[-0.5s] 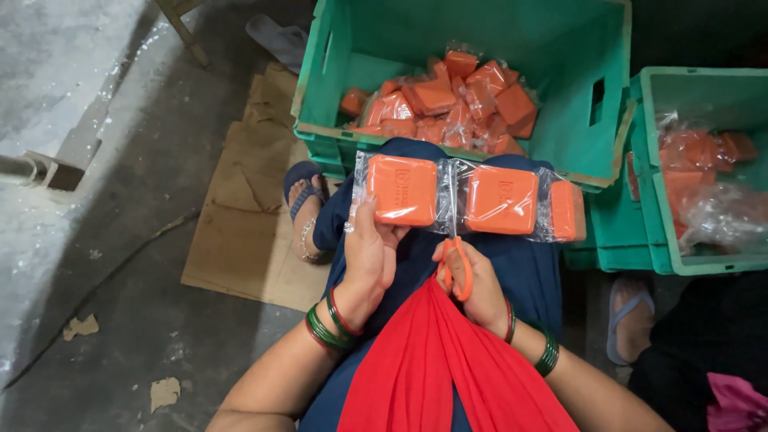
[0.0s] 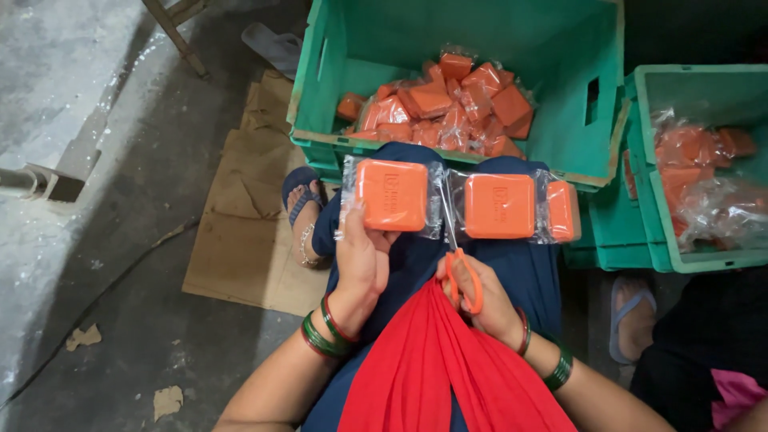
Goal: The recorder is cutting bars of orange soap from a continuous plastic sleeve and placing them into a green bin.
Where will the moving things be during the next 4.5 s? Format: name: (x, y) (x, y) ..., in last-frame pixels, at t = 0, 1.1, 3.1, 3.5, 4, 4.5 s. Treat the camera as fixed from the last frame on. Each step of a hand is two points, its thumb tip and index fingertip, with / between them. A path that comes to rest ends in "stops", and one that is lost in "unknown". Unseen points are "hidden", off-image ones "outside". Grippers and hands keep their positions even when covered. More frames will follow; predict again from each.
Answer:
orange-handled scissors: (456, 258) (549, 244) (627, 244) (627, 226) (596, 114) (506, 84)
wrapped orange soap bar: (392, 194) (382, 217) (210, 349) (317, 166) hidden hidden
sleeve of two orange soap bars: (520, 206) (570, 193) hidden hidden hidden hidden
wrapped orange soap bar: hidden hidden (455, 55) (455, 55) (455, 55) (427, 73)
left hand: (359, 204)/(375, 186) (530, 207)/(529, 194) (230, 327)/(207, 316) (334, 191)/(289, 146) (421, 113)/(405, 54) (423, 100)/(432, 76)
right hand: (460, 255)/(442, 277) (567, 237)/(525, 248) (616, 231)/(600, 230) (594, 229)/(629, 210) (586, 141)/(596, 106) (504, 104)/(504, 75)

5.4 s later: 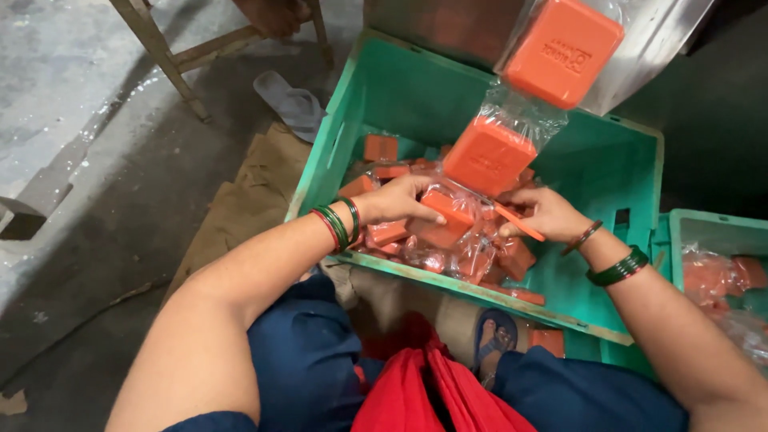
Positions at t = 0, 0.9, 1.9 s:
orange-handled scissors: (504, 214) (568, 220) (531, 195)
wrapped orange soap bar: (488, 156) (488, 156) (469, 193)
left hand: (440, 220)/(454, 196) (448, 197)/(429, 126) (464, 206)/(471, 183)
right hand: (503, 232)/(495, 203) (567, 251)/(568, 216) (534, 227)/(533, 192)

